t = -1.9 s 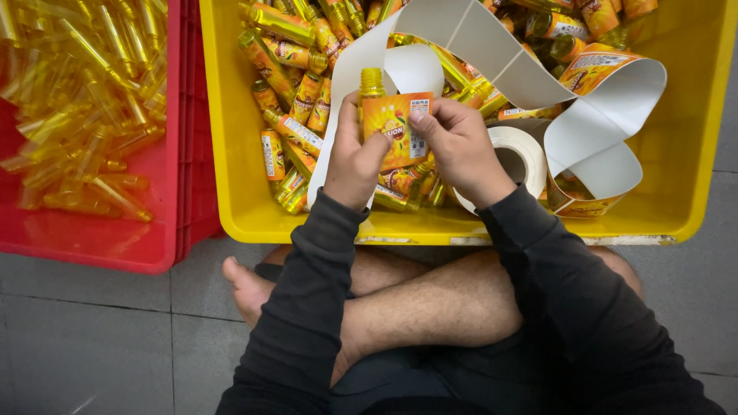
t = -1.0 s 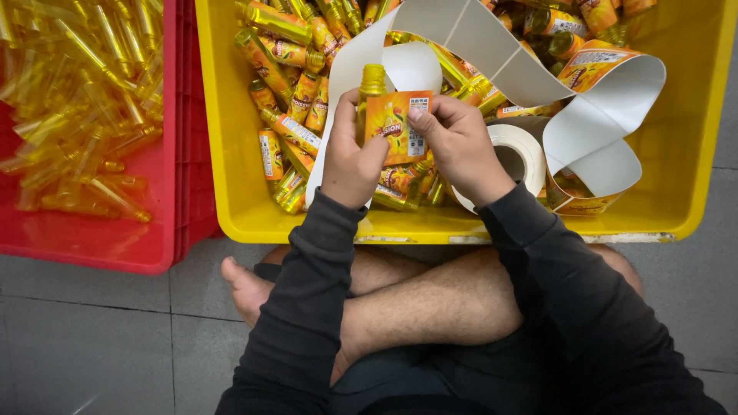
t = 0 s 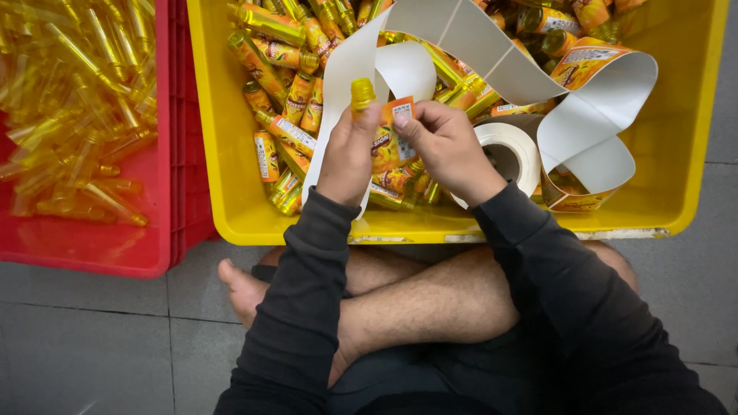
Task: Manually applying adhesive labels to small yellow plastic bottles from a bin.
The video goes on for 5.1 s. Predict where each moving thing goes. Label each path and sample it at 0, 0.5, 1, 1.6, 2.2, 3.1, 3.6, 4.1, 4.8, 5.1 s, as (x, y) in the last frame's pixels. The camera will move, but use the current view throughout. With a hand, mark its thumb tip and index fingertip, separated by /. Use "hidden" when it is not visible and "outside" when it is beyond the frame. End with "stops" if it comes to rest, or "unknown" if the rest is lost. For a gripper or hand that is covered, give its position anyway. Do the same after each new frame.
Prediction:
small yellow plastic bottle: (368, 121) (369, 118) (380, 112) (376, 114) (363, 123) (368, 121) (371, 119) (366, 125) stops
orange adhesive label: (386, 135) (386, 132) (393, 120) (388, 127) (382, 139) (379, 134) (380, 133) (372, 133) stops
left hand: (365, 117)/(376, 104) (365, 116)/(386, 97) (400, 149)/(387, 101) (382, 145)/(382, 104) (376, 113)/(380, 121) (391, 123)/(381, 114) (387, 128)/(381, 108) (385, 123)/(383, 123) (380, 126)/(374, 131) (389, 126)/(377, 126)
right hand: (397, 117)/(398, 135) (399, 113)/(400, 133) (408, 102)/(406, 126) (403, 110)/(400, 129) (393, 132)/(393, 152) (387, 141)/(388, 143) (387, 137)/(388, 141) (385, 145)/(385, 145) (381, 153)/(379, 147) (381, 151)/(381, 148)

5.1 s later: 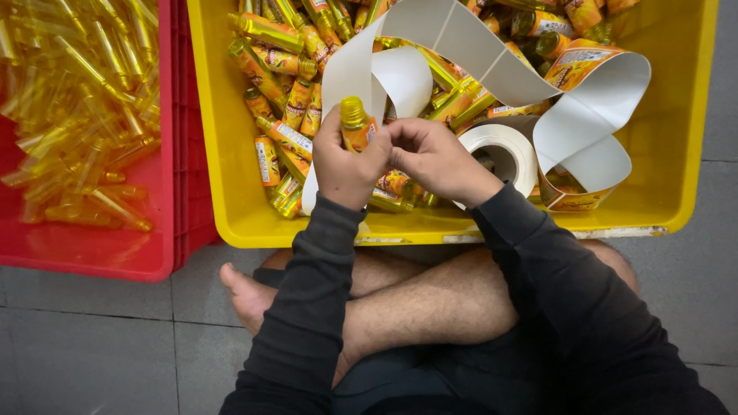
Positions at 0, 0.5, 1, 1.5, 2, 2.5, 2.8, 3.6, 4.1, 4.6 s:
small yellow plastic bottle: (360, 133) (361, 131) (379, 111) (377, 111) (368, 107) (367, 106) (371, 106) (373, 104) (368, 110) (374, 116)
orange adhesive label: (362, 138) (361, 138) (381, 120) (378, 119) (371, 116) (369, 115) (373, 114) (376, 111) (377, 112) (382, 115)
left hand: (384, 130)/(372, 130) (383, 128)/(372, 121) (377, 162)/(369, 94) (393, 153)/(375, 96) (387, 156)/(375, 99) (385, 159)/(375, 100) (369, 134)/(368, 91) (384, 118)/(369, 89) (385, 127)/(367, 100) (386, 129)/(360, 105)
right hand: (376, 155)/(377, 152) (378, 152)/(380, 152) (393, 124)/(392, 123) (395, 124)/(391, 122) (396, 127)/(386, 121) (394, 130)/(388, 119) (385, 137)/(388, 130) (400, 136)/(400, 134) (399, 123)/(404, 126) (398, 120)/(415, 100)

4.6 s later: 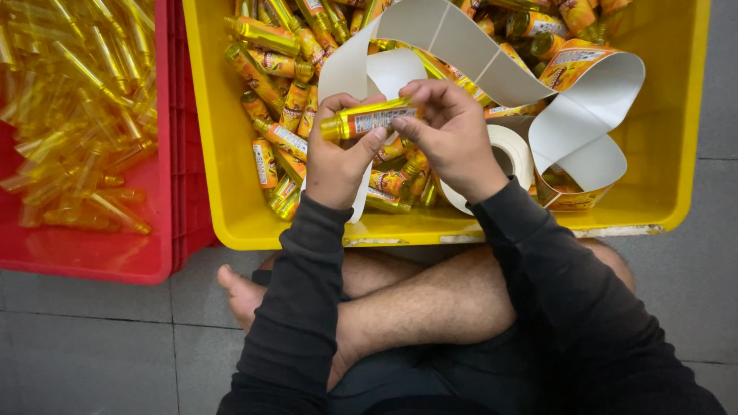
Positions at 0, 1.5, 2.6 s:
small yellow plastic bottle: (371, 120) (380, 127) (279, 70)
orange adhesive label: (379, 119) (384, 128) (282, 66)
left hand: (384, 133)/(358, 109) (336, 107)/(359, 115) (287, 113)/(239, 76)
right hand: (395, 123)/(413, 103) (429, 95)/(395, 95) (439, 84)/(419, 80)

